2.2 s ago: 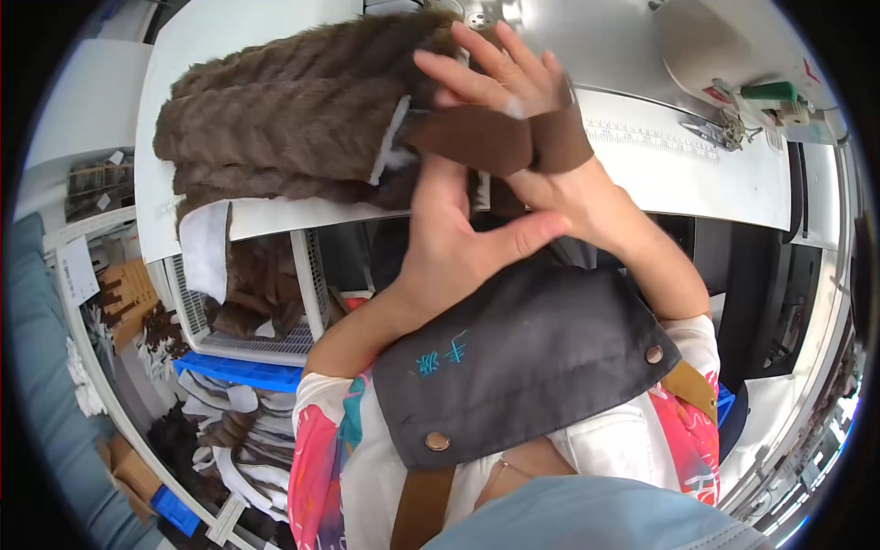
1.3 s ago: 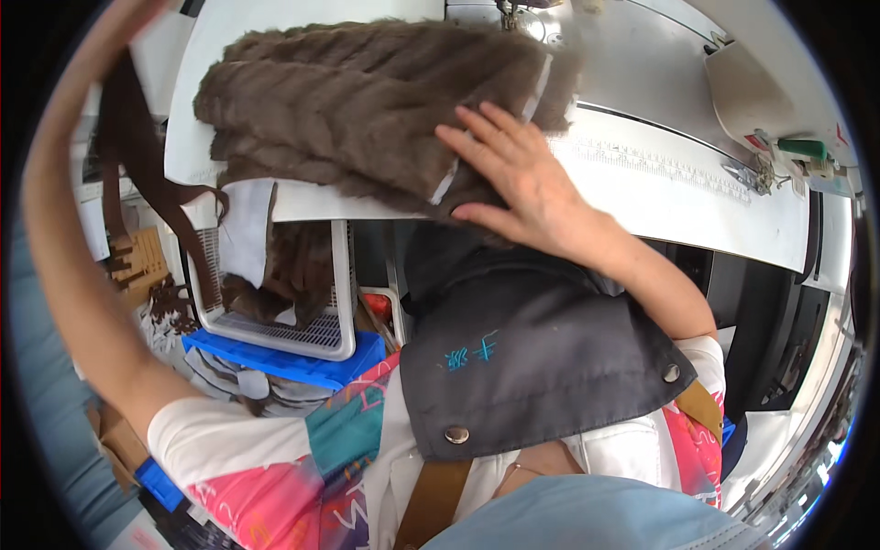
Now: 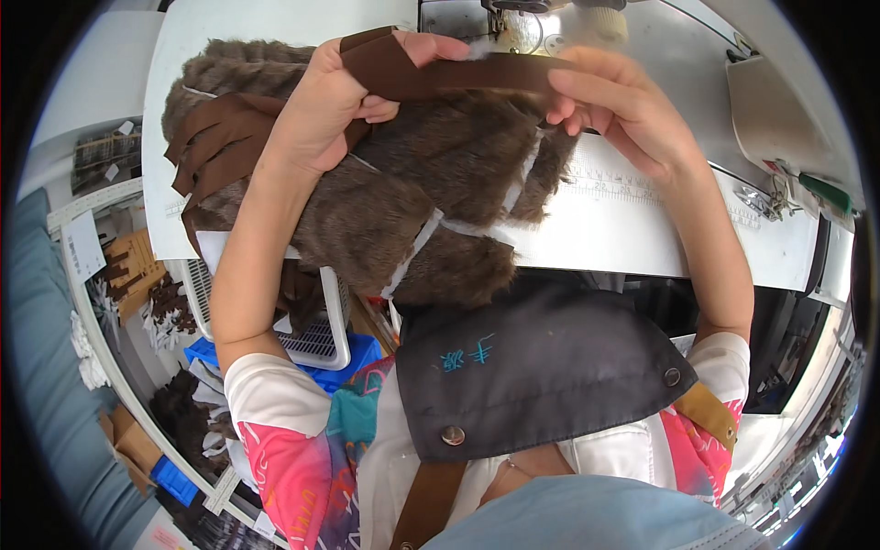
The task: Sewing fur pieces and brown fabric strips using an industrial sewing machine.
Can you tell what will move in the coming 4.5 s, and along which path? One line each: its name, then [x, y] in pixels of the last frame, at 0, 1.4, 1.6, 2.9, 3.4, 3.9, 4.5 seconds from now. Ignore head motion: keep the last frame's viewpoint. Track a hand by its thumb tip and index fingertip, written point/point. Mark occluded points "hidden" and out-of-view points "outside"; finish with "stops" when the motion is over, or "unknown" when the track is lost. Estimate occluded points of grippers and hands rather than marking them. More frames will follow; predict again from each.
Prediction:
bunch of brown fabric strips: [351, 89] [389, 127] [399, 127] [374, 125] [379, 121] [384, 122] [385, 114]
brown fur piece: [433, 144] [433, 144] [466, 179] [415, 155] stops
left hand: [420, 57]/[452, 48] [484, 119]/[503, 98] [447, 101]/[475, 87] [477, 73]/[489, 68] [459, 69]/[475, 59] [482, 73]/[488, 65] [473, 66]/[484, 58]
right hand: [551, 76]/[541, 88] [527, 118]/[496, 116] [541, 129]/[528, 113] [518, 139]/[506, 108] [508, 184]/[500, 171] [514, 100]/[527, 76] [559, 124]/[522, 102]

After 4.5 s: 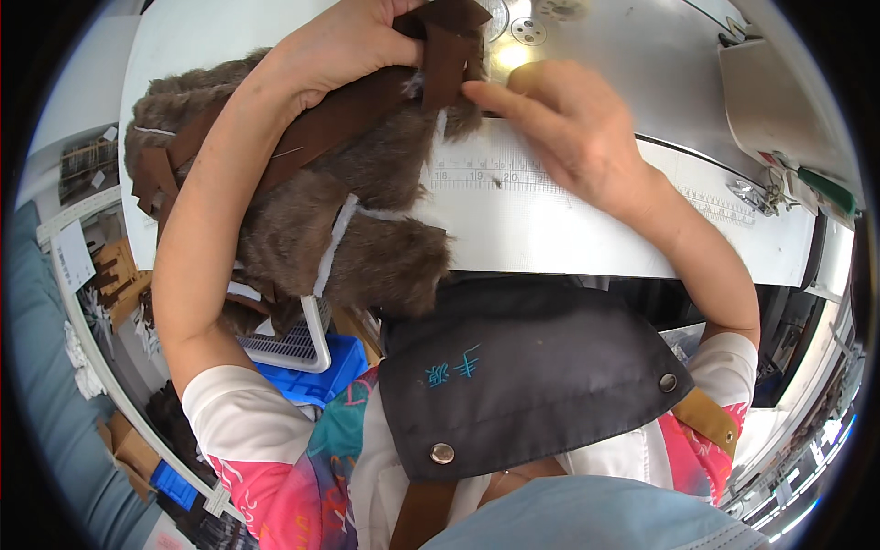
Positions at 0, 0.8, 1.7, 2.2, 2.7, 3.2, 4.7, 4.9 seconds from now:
bunch of brown fabric strips: [337, 117] [338, 112] [242, 119] [252, 126] [244, 107] [241, 105] [197, 148] [209, 145]
brown fur piece: [378, 154] [364, 141] [376, 172] [383, 162] [393, 116] [392, 111] [265, 36] [265, 36]
left hand: [430, 58]/[444, 49] [426, 59]/[455, 48] [417, 97]/[459, 82] [410, 94]/[449, 76] [387, 47]/[460, 30] [379, 46]/[451, 26] [431, 128]/[469, 68] [460, 150]/[498, 85]
right hand: [527, 116]/[484, 94] [518, 114]/[485, 85] [521, 109]/[485, 81] [518, 98]/[485, 73] [504, 40]/[465, 21] [508, 65]/[478, 42] [510, 134]/[486, 112] [512, 117]/[505, 58]

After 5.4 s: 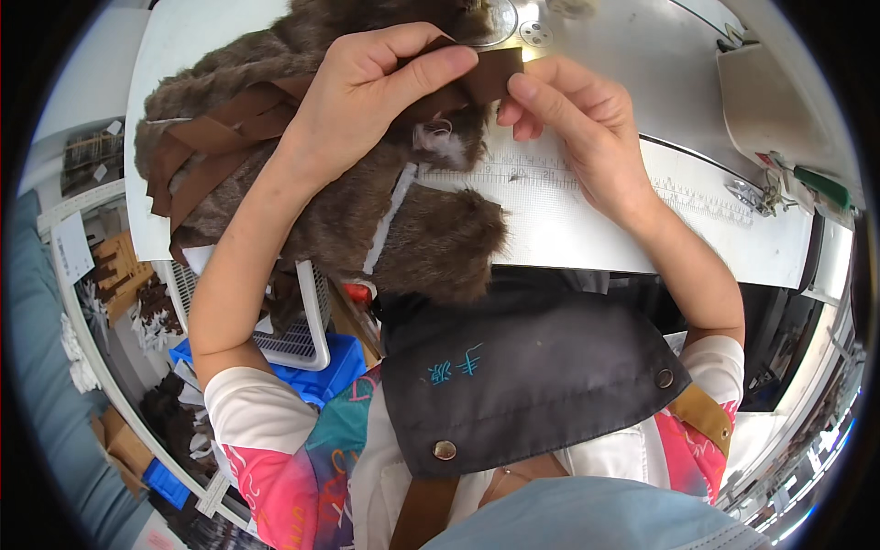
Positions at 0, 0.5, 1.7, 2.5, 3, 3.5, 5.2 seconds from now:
bunch of brown fabric strips: [254, 117] [258, 108] [243, 85] [243, 99] [255, 97] [251, 77] [206, 80]
brown fur piece: [426, 131] [426, 131] [436, 103] [421, 103] [424, 100] [434, 57] [406, 38]
brown fur piece: [337, 213] [337, 213] [337, 213] [337, 213] [337, 213] [337, 213] [328, 104]
left hand: [461, 70]/[469, 69] [485, 114]/[505, 99] [450, 46]/[453, 38] [459, 58]/[442, 67] [409, 82]/[446, 61] [420, 39]/[464, 21] [331, 109]/[343, 69]
right hand: [518, 85]/[500, 91] [519, 117]/[503, 132] [505, 115]/[482, 83] [503, 98]/[478, 73] [504, 97]/[479, 70] [515, 52]/[479, 26] [450, 217]/[440, 186]

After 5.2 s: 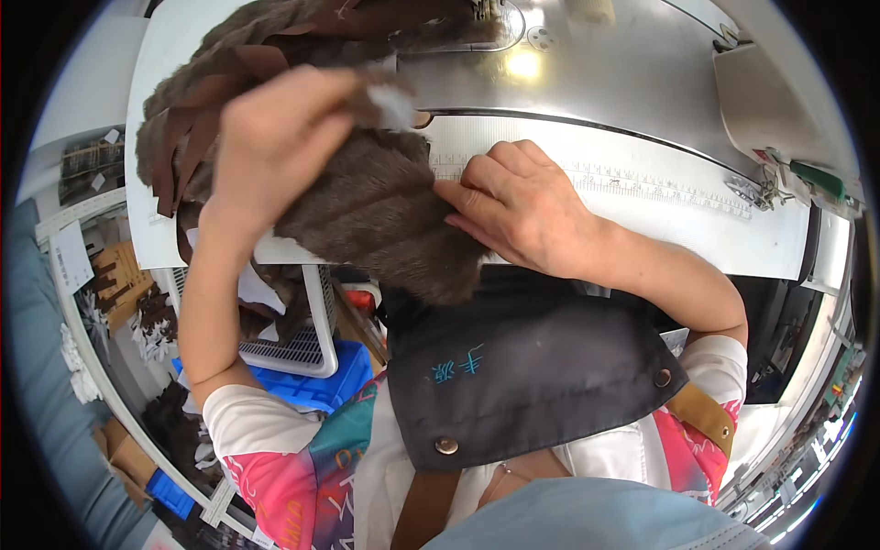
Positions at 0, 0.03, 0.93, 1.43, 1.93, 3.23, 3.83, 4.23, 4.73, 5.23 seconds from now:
bunch of brown fabric strips: [220, 80] [220, 80] [260, 88] [264, 97] [261, 96] [263, 76] [266, 76] [264, 73] [254, 69] [256, 69]
brown fur piece: [344, 107] [326, 70] [262, 153] [262, 153] [262, 153] [412, 94] [401, 96] [418, 97] [429, 87] [438, 69]
left hand: [347, 112]/[360, 72] [340, 96]/[348, 56] [471, 117]/[488, 82] [492, 158]/[525, 131] [479, 128]/[483, 124] [453, 57]/[459, 51] [481, 47]/[468, 48] [426, 78]/[468, 57] [428, 67]/[460, 53] [440, 46]/[475, 32]
right hand: [463, 220]/[453, 189] [463, 219]/[453, 188] [512, 113]/[498, 109] [514, 146]/[491, 154] [504, 139]/[502, 148] [528, 105]/[495, 75] [525, 92]/[490, 64] [518, 82]/[480, 61] [522, 87]/[493, 59] [530, 63]/[495, 37]

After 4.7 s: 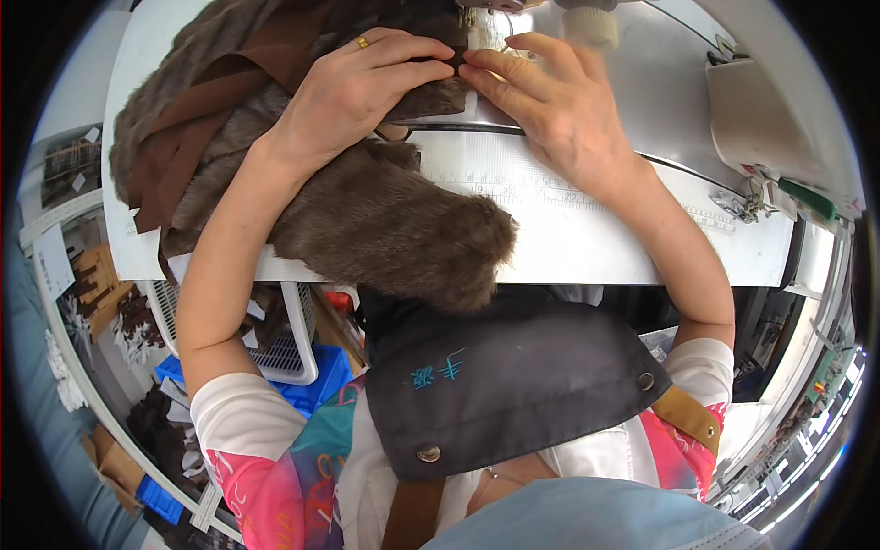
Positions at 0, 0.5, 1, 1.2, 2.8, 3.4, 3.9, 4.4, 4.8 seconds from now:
bunch of brown fabric strips: [220, 85] [223, 85] [218, 77] [214, 74] [190, 325] [222, 333] stops
brown fur piece: [199, 39] [199, 39] [199, 39] [199, 39] [173, 332] hidden hidden hidden hidden
brown fur piece: [406, 99] [416, 79] [424, 71] [431, 51] [186, 292] hidden hidden hidden hidden
brown fur piece with white backing: [378, 223] [378, 223] [378, 223] [378, 223] [378, 223] [227, 223] [197, 287] [207, 397] [207, 397]
left hand: [406, 75]/[440, 62] [419, 52]/[457, 38] [425, 49]/[453, 36] [423, 32]/[450, 18] [163, 346]/[149, 333] [235, 286]/[215, 266] [164, 217]/[165, 185] [242, 436]/[205, 427] [206, 425]/[202, 419]
right hand: [504, 97]/[475, 68] [513, 71]/[478, 43] [509, 77]/[486, 48] [516, 71]/[496, 45] [415, 187]/[371, 123] [417, 143]/[394, 76] [359, 187]/[296, 112] [385, 200]/[334, 147] [386, 189]/[361, 143]

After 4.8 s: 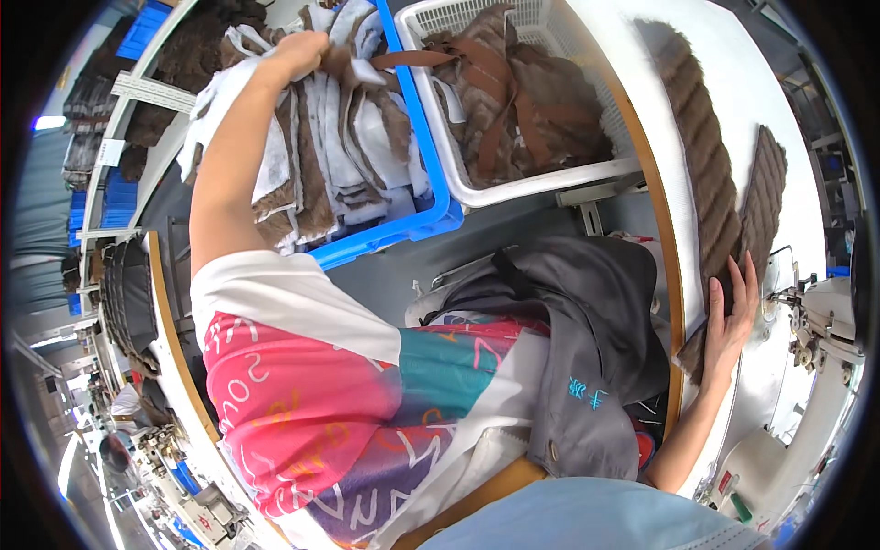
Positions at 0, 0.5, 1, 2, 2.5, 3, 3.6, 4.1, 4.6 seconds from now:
bunch of white-backed fur pieces: [241, 82] [318, 61] [726, 117] [700, 167] [801, 250] [752, 261] [718, 429] stops
left hand: [310, 53]/[316, 48] [371, 23]/outside outside [639, 45]/[672, 48] [687, 71]/[715, 71] [743, 145]/[754, 140] [790, 277]/[799, 273] [731, 409]/[734, 417] [624, 478]/[621, 488]
right hand: [720, 280]/[735, 260] [675, 208]/[710, 153] [776, 211]/[773, 182] [719, 111]/[750, 125] [839, 300]/[821, 289] [733, 360]/[719, 345] [526, 534]/[525, 538] [517, 529]/[516, 534] [515, 531]/[514, 538]

